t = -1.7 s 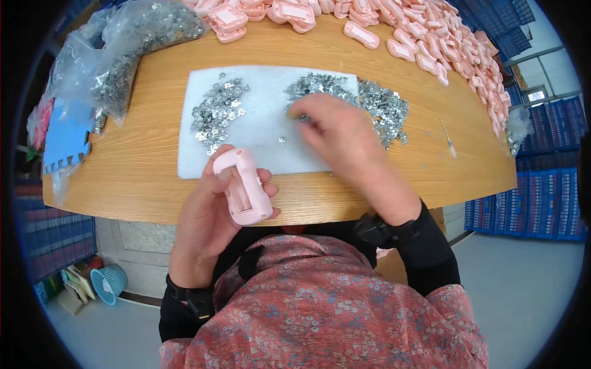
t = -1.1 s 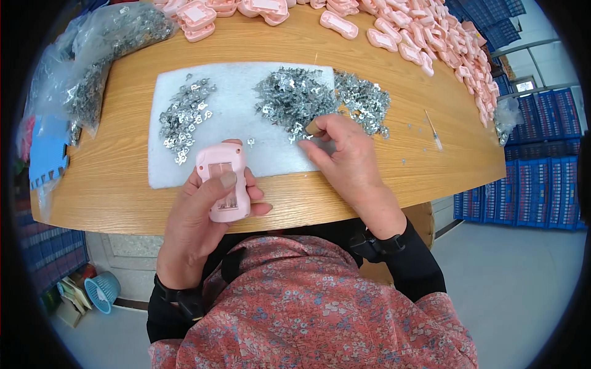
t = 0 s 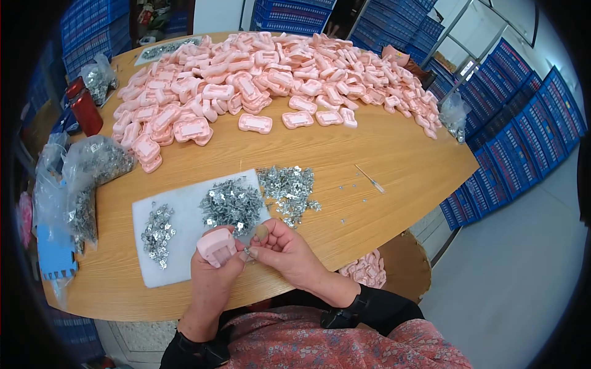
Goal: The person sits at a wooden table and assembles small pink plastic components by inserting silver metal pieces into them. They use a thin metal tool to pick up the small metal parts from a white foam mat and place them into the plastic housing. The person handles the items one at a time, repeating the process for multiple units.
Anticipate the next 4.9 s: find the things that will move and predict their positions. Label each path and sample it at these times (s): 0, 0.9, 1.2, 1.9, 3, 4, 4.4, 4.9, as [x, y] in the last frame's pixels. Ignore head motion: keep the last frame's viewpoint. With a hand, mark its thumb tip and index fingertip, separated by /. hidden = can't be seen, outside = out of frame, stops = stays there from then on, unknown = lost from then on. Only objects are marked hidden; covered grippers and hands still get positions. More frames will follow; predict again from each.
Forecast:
pink plastic housing: [217, 247] [223, 246] [233, 250] [257, 266] [266, 273] [269, 273] stops
small silver metal contact: [248, 253] [250, 255] [256, 260] [250, 254] [254, 258] [259, 259] stops
left hand: [241, 255]/[231, 230] [247, 257]/[240, 233] [251, 262]/[245, 234] [225, 240]/[262, 243] [239, 246]/[273, 255] [241, 244]/[271, 248] [240, 244]/[270, 244] [238, 244]/[262, 236]
right hand: [251, 251]/[257, 241] [253, 252]/[255, 243] [262, 258]/[260, 242] [256, 255]/[258, 245] [258, 257]/[260, 247] [263, 256]/[257, 249] [263, 256]/[256, 250] [267, 259]/[265, 247]

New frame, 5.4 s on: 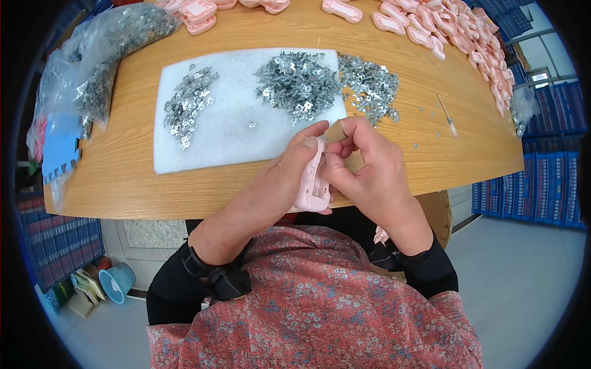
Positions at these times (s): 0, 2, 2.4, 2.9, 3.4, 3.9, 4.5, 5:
pink plastic housing: [313, 175] [264, 179] [305, 180] [405, 223] hidden hidden hidden hidden
pink plastic housing: [342, 10] [342, 10] [342, 10] [342, 10] [345, 14] [336, 2] [347, 153] [342, 159]
left hand: [312, 139]/[326, 134] [287, 152]/[319, 160] [331, 175]/[353, 181] [349, 122]/[348, 121] [337, 14]/[349, 8] [347, 14]/[343, 8] [341, 101]/[373, 123] [339, 110]/[370, 128]
right hand: [329, 156]/[336, 137] [328, 167]/[324, 152] [368, 186]/[355, 172] [437, 217]/[436, 213] [452, 170]/[455, 167] [445, 129]/[448, 124] [420, 115]/[421, 108] [415, 138]/[414, 124]

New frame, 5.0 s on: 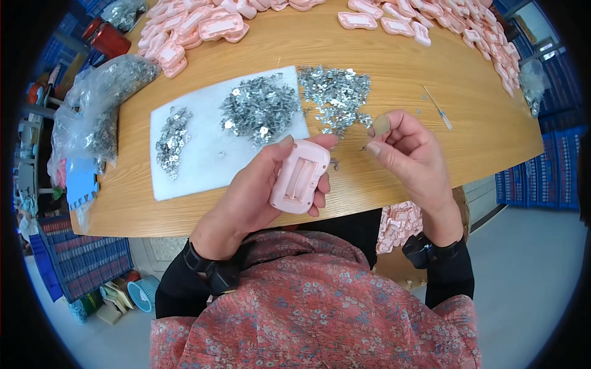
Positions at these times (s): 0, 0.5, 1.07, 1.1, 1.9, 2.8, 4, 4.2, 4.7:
pink plastic housing: [300, 176] [208, 187] [214, 189] [215, 188] [239, 189] [186, 166] [246, 180] [245, 179] [234, 152]
small silver metal contact: [364, 149] [314, 178] hidden hidden hidden hidden hidden hidden hidden
small silver metal contact: hidden hidden [275, 143] [276, 144] [254, 199] hidden hidden hidden hidden
small silver metal contact: hidden hidden hidden hidden hidden [372, 175] [364, 150] [363, 144] [272, 210]
left hand: [283, 133]/[330, 141] [187, 157]/[232, 147] [206, 165]/[239, 153] [211, 167]/[239, 152] [249, 187]/[273, 157] [187, 153]/[194, 125] [262, 169]/[272, 145] [227, 144]/[272, 141] [202, 130]/[244, 106]
right hand: [372, 146]/[372, 131] [316, 182]/[321, 176] [280, 148]/[277, 134] [282, 151]/[280, 136] [268, 196]/[253, 191] [405, 125]/[405, 124] [375, 152]/[376, 142] [371, 147]/[370, 139] [284, 204]/[271, 180]

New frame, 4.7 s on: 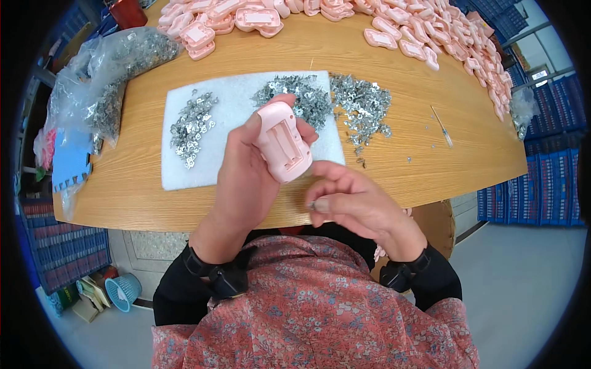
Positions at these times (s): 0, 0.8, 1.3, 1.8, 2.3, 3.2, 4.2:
pink plastic housing: [282, 142] [299, 174] [300, 165] [295, 162] [292, 165] [300, 181] [310, 190]
small silver metal contact: [312, 205] [318, 182] [322, 167] [328, 172] [326, 171] [307, 162] [318, 172]
left hand: [251, 115]/[291, 99] [312, 185]/[321, 164] [322, 167]/[328, 159] [318, 168]/[323, 144] [312, 167]/[317, 146] [291, 146]/[323, 174] [306, 172]/[317, 160]
right hand: [321, 200]/[305, 177] [331, 185]/[319, 145] [334, 176]/[337, 136] [340, 178]/[354, 132] [334, 170]/[332, 136] [318, 165]/[311, 128] [325, 167]/[323, 145]

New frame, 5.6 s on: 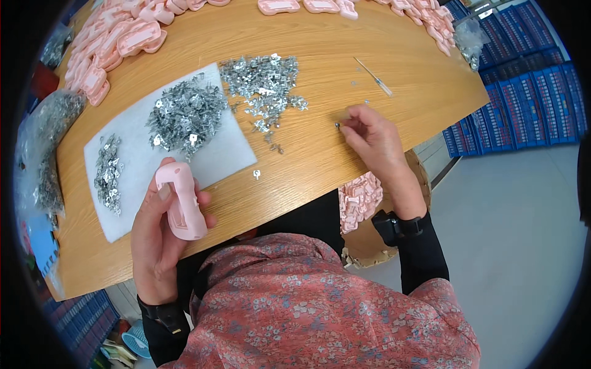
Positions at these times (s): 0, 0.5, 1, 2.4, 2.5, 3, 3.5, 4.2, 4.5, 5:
pink plastic housing: [181, 201] [193, 204] [229, 200] [233, 199] [235, 198] [238, 198] [238, 201] [240, 208] [218, 214] [225, 214]
small silver metal contact: [338, 125] [322, 148] [301, 178] [242, 174] [241, 175] [242, 177] hidden hidden hidden hidden
left hand: [162, 180]/[177, 155] [181, 186]/[199, 162] [250, 199]/[251, 175] [208, 160]/[252, 166] [210, 160]/[253, 164] [212, 163]/[245, 161] [217, 166]/[242, 157] [234, 187]/[243, 168] [217, 181]/[250, 184] [224, 180]/[259, 188]
right hand: [345, 129]/[348, 118] [345, 155]/[344, 138] [305, 183]/[312, 172] [248, 175]/[254, 157] [248, 174]/[252, 159] [252, 172]/[255, 152] [248, 184]/[243, 163] [250, 178]/[243, 152] [239, 188]/[234, 175] [260, 194]/[251, 176]

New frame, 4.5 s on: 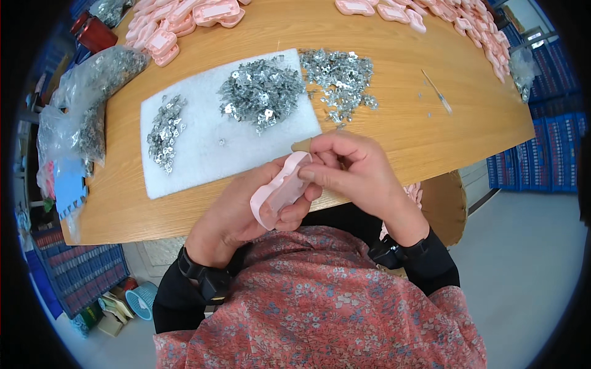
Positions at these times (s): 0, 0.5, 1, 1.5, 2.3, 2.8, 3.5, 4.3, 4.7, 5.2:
pink plastic housing: [281, 190] [288, 191] [419, 212] hidden hidden hidden hidden hidden hidden hidden
pink plastic housing: [216, 11] [216, 11] [216, 11] [226, 10] [245, 125] [268, 174] [273, 169] [286, 173] [288, 171] [293, 179]
left hand: [288, 157]/[318, 167] [295, 158]/[328, 173] [312, 138]/[323, 128] [225, 16]/outside [218, 86]/[261, 88] [251, 150]/[284, 139] [257, 140]/[296, 138] [274, 141]/[308, 152] [274, 140]/[307, 138] [287, 156]/[304, 142]
right hand: [308, 169]/[304, 156] [328, 178]/[320, 159] [435, 206]/[430, 199] [449, 170]/[450, 167] [415, 101]/[417, 94] [363, 135]/[368, 123] [356, 142]/[356, 132] [308, 156]/[309, 146] [313, 161]/[314, 148] [314, 155]/[318, 135]

